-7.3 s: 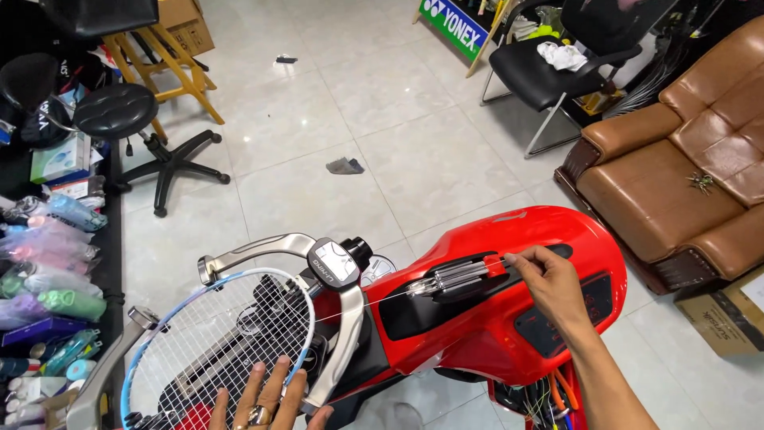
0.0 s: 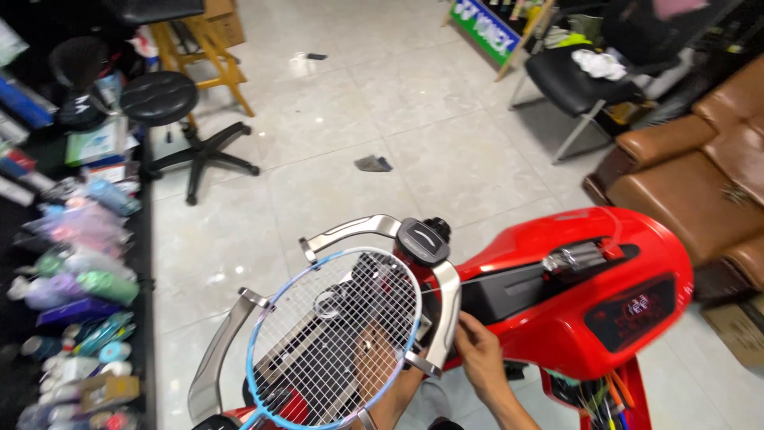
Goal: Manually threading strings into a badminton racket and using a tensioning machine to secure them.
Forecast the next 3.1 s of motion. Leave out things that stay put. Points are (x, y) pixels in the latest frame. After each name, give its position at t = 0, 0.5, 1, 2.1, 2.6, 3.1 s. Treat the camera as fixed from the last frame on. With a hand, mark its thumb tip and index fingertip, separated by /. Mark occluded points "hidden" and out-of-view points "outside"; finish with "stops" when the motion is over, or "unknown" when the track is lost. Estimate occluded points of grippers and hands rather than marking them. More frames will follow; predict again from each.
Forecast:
silver rotating racket mount: (328, 352) (303, 337) (344, 344) (336, 355) (343, 353) (349, 351)
orange-handled cutting pliers: (621, 389) (621, 389) (621, 389) (660, 406) (638, 388) (635, 379)
right hand: (451, 324)/(445, 311) (617, 288)/(620, 273) (678, 298)/(669, 293) (668, 412)/(658, 418) (656, 407)/(660, 403) (648, 399)/(656, 394)

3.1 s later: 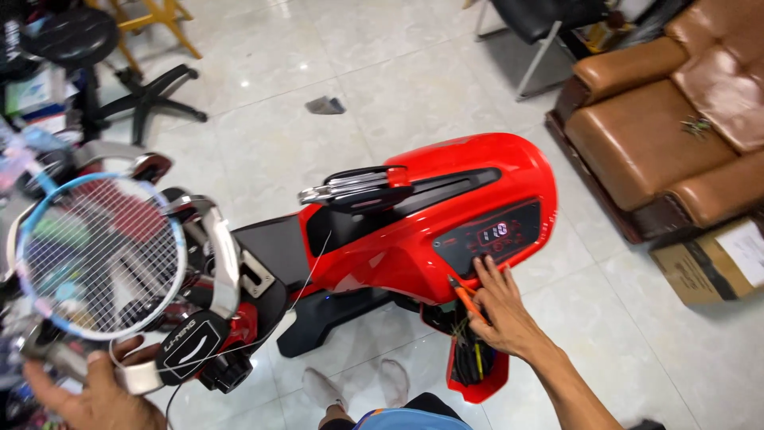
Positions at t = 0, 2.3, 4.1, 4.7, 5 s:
blue and white badminton racket: (100, 254) (133, 251) (122, 251) stops
silver rotating racket mount: (125, 272) (162, 271) (158, 266) stops
orange-handled cutting pliers: (467, 300) (488, 286) (384, 402) outside outside
white racket string end: (292, 305) hidden (197, 404) outside outside
left hand: (94, 383)/(30, 380) (77, 398)/(44, 388) outside outside outside
right hand: (472, 317)/(481, 312) (497, 277)/(510, 275) (379, 425)/(376, 422) outside outside

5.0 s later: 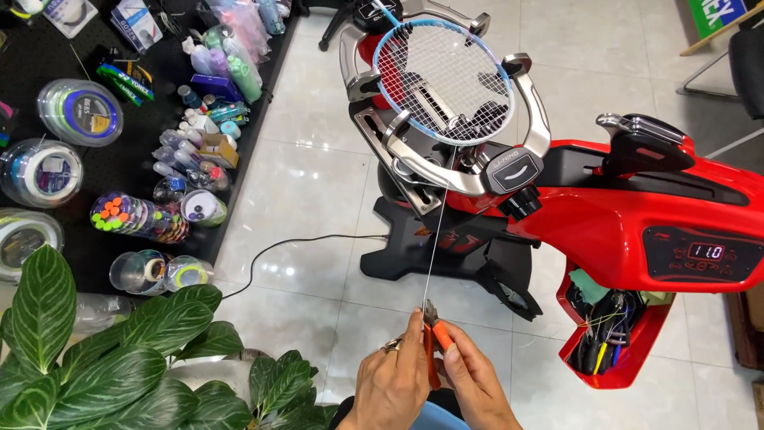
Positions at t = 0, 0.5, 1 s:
orange-handled cutting pliers: (434, 338) (430, 343) (451, 341)
white racket string end: (434, 245) (433, 249) (451, 234)
left hand: (420, 341)/(412, 309) (415, 346)/(407, 313) (422, 350)/(425, 322)

